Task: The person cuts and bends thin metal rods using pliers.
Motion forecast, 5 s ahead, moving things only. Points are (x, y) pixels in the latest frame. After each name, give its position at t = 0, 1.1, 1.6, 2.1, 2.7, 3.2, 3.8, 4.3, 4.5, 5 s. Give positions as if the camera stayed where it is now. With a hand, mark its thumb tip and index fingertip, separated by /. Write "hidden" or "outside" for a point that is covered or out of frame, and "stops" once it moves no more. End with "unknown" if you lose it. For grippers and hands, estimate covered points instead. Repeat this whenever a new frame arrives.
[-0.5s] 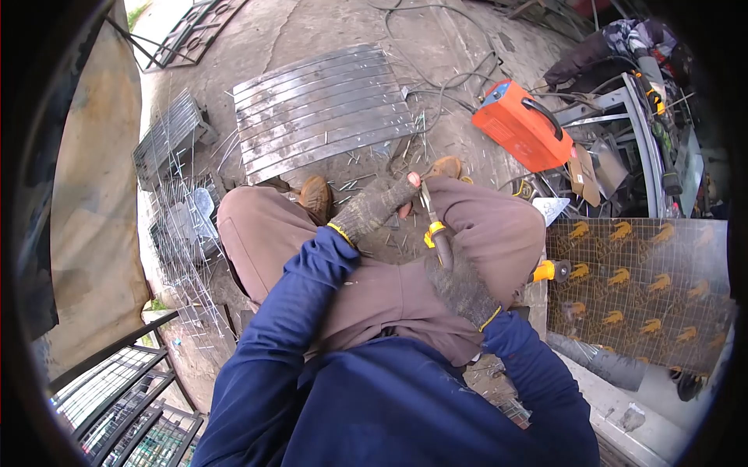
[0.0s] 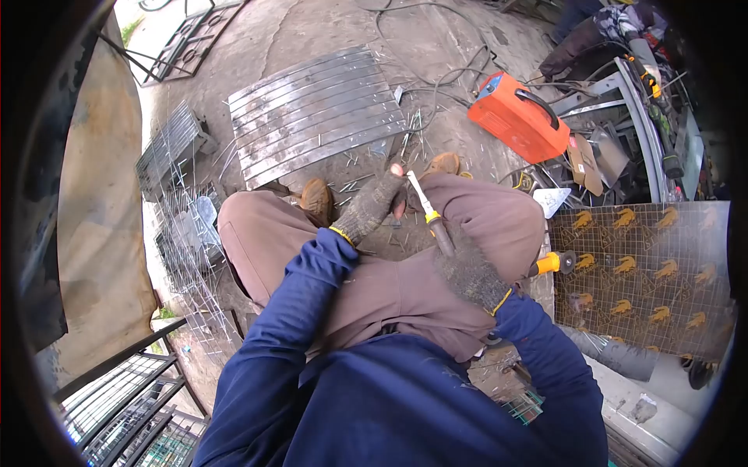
yellow and black pliers: (434, 219) (418, 225) (413, 229) (434, 229) (453, 203) (476, 214) (499, 58) (413, 119) (398, 111) (423, 113)
long thin metal rod: (403, 175) (401, 177) (402, 178) (413, 180) (373, 151) (257, 82) (203, 147) (211, 156) stops
left hand: (399, 169)/(394, 213) (388, 163)/(385, 206) (389, 164)/(385, 206) (408, 177)/(399, 217) (365, 145)/(380, 182) (180, 77)/(190, 57) (183, 154)/(186, 144) (196, 156)/(203, 149) stops
right hand: (439, 253)/(448, 223) (415, 277)/(412, 281) (411, 260)/(404, 272) (426, 269)/(427, 250) (443, 253)/(443, 234) (467, 256)/(468, 232) (465, 85)/(464, 75) (399, 140)/(411, 118) (390, 131)/(402, 103) (406, 141)/(411, 140)

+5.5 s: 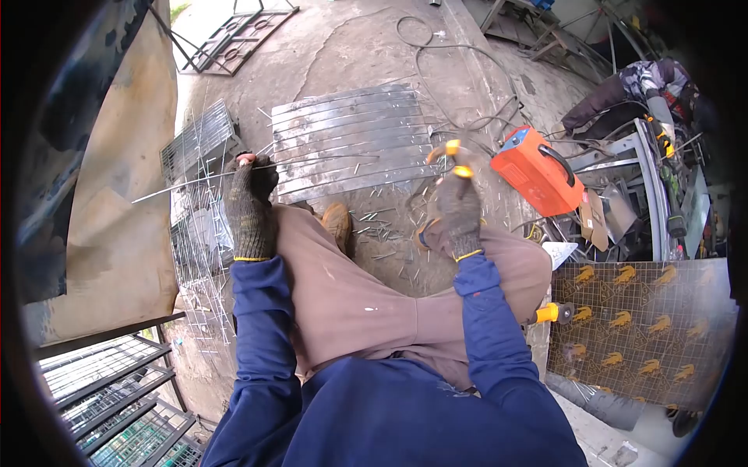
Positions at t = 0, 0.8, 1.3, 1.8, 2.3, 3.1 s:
yellow and black pliers: (458, 161) (487, 178) (465, 184) (444, 203) (467, 210) (464, 219)
long thin metal rod: (258, 167) (281, 164) (277, 173) (272, 174) (278, 167) (283, 165)
left hand: (244, 162)/(251, 157) (255, 159)/(261, 156) (267, 164)/(288, 154) (272, 165)/(290, 157) (270, 161)/(288, 155) (275, 156)/(295, 155)
right hand: (454, 183)/(455, 174) (458, 202)/(458, 214) (446, 216)/(450, 235) (446, 218)/(443, 215) (491, 216)/(452, 211) (440, 222)/(438, 224)

